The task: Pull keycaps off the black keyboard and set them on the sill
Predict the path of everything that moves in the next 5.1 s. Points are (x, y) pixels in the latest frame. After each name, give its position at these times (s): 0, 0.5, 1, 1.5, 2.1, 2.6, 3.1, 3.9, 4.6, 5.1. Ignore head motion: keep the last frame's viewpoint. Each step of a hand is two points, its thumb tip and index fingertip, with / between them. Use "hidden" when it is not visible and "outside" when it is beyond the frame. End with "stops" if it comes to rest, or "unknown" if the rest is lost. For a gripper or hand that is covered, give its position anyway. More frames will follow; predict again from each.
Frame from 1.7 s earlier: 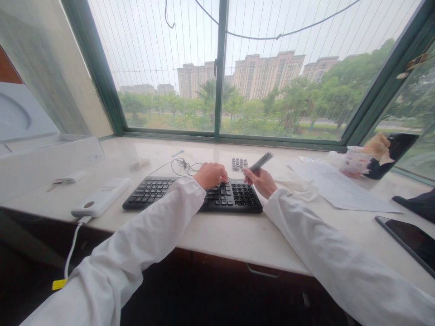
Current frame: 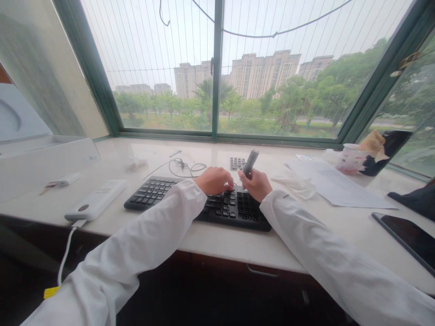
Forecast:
grey keycap puller tool: (249, 166) (245, 167) (243, 166) (243, 165) (237, 168) (247, 164) (243, 166) (245, 167) (242, 166) (241, 166)
right hand: (240, 172)/(243, 181) (236, 174)/(238, 178) (235, 173)/(236, 176) (236, 173)/(236, 176) (232, 175)/(232, 172) (239, 170)/(239, 171) (236, 173)/(237, 173) (234, 178)/(238, 184) (234, 176)/(234, 178) (235, 177)/(236, 179)

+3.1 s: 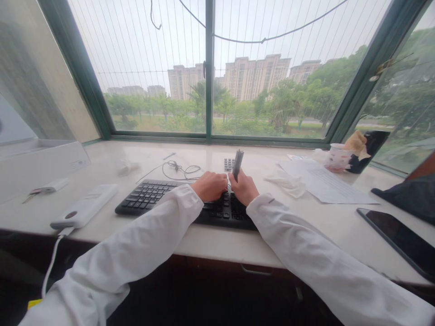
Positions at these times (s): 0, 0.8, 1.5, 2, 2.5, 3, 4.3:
right hand: (230, 174)/(231, 174) (228, 179)/(232, 185) (228, 177)/(228, 179) (228, 177)/(230, 180) (228, 178)/(230, 182) (230, 178)/(232, 183) (227, 177)/(228, 180)

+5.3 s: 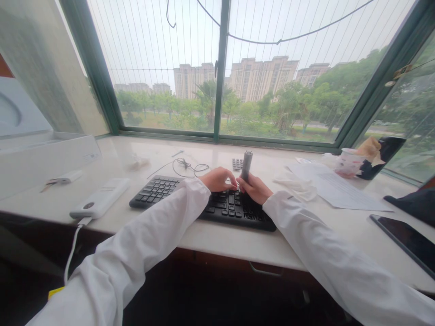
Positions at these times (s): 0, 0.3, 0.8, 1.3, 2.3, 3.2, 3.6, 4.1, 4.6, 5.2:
grey keycap puller tool: (245, 168) (244, 167) (256, 158) (264, 161) (260, 166) (257, 167) (258, 166) (256, 167) (260, 165) (264, 166)
left hand: (236, 189)/(236, 188) (236, 189)/(236, 189) (245, 186)/(241, 181) (238, 169)/(243, 171) (239, 174)/(242, 171) (237, 176)/(237, 174) (239, 176)/(237, 174) (241, 179)/(236, 175) (239, 177)/(238, 173) (239, 174)/(238, 170)
right hand: (237, 179)/(240, 185) (237, 176)/(240, 184) (247, 163)/(239, 172) (251, 162)/(246, 164) (247, 168)/(245, 169) (240, 170)/(243, 179) (240, 170)/(240, 175) (239, 173)/(240, 175) (242, 169)/(242, 173) (244, 168)/(245, 171)

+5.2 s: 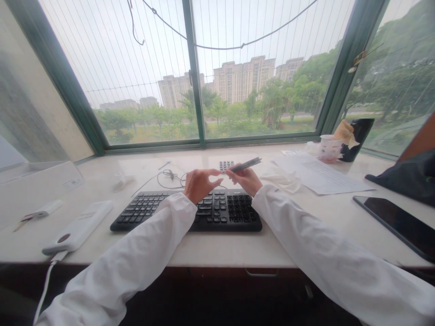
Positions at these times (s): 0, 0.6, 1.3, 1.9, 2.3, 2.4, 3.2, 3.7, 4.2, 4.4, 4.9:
grey keycap puller tool: (244, 166) (240, 166) (240, 166) (236, 169) (231, 169) (230, 169) (225, 168) (224, 167) (227, 168) stops
left hand: (222, 177)/(221, 173) (225, 186)/(222, 182) (221, 192)/(222, 193) (222, 192)/(220, 192) (222, 191)/(217, 190) (221, 191)/(217, 190) (221, 192)/(220, 191) stops
right hand: (225, 171)/(228, 173) (225, 177)/(227, 179) (226, 176)/(229, 180) (226, 180)/(231, 187) (224, 182)/(228, 189) (224, 183)/(227, 188) (222, 181)/(223, 187) (220, 176)/(220, 186) (223, 179)/(223, 186) stops

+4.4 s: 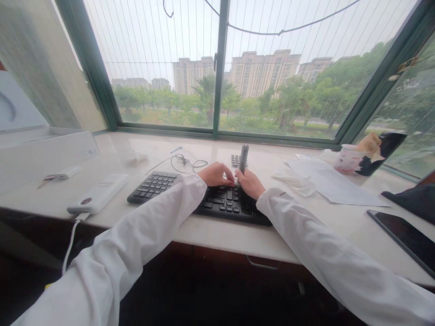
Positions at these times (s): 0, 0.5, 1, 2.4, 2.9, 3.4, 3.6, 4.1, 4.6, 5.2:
grey keycap puller tool: (243, 161) (244, 161) (239, 161) (242, 162) (235, 164) (250, 156) (242, 160) (254, 154) (269, 149) (272, 151)
small black keycap: hidden hidden hidden hidden hidden hidden hidden (238, 168) (228, 162) (229, 153)
left hand: (235, 186)/(233, 184) (236, 186)/(233, 184) (235, 186)/(233, 184) (235, 186)/(233, 184) (234, 185)/(232, 184) (234, 175)/(237, 172) (236, 174)/(238, 172) (238, 171)/(237, 168) (228, 163)/(226, 162) (228, 155)/(226, 153)
right hand: (237, 170)/(236, 178) (238, 170)/(237, 176) (235, 171)/(234, 175) (237, 172)/(237, 176) (234, 173)/(234, 174) (243, 165)/(244, 174) (237, 169)/(238, 178) (246, 160)/(243, 174) (262, 153)/(252, 164) (264, 154)/(256, 164)

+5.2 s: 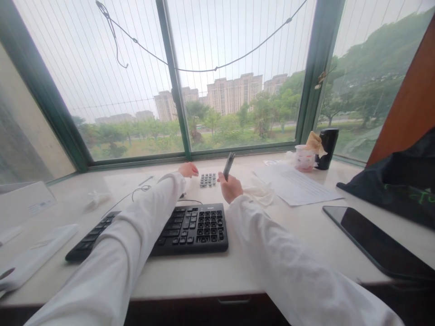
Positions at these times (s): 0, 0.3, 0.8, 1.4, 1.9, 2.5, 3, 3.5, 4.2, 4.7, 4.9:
grey keycap puller tool: (228, 167) (226, 167) (225, 169) (224, 169) (225, 168) (221, 172) (215, 181) (211, 184) (208, 183) (203, 186) (202, 187)
left hand: (198, 176)/(197, 174) (200, 176)/(199, 175) (201, 179)/(200, 177) (200, 179)/(199, 177) (198, 175)/(196, 172) (207, 191)/(204, 192) (199, 198)/(198, 195) (198, 202)/(196, 200) (195, 215)/(195, 214) stops
right hand: (220, 172)/(217, 182) (219, 173)/(217, 183) (219, 174)/(217, 184) (218, 175)/(217, 185) (219, 175)/(217, 183) (207, 177)/(210, 183) (197, 185)/(206, 193) (192, 192)/(199, 196) (200, 194)/(206, 203) (198, 200)/(201, 204) (197, 200)/(200, 204)

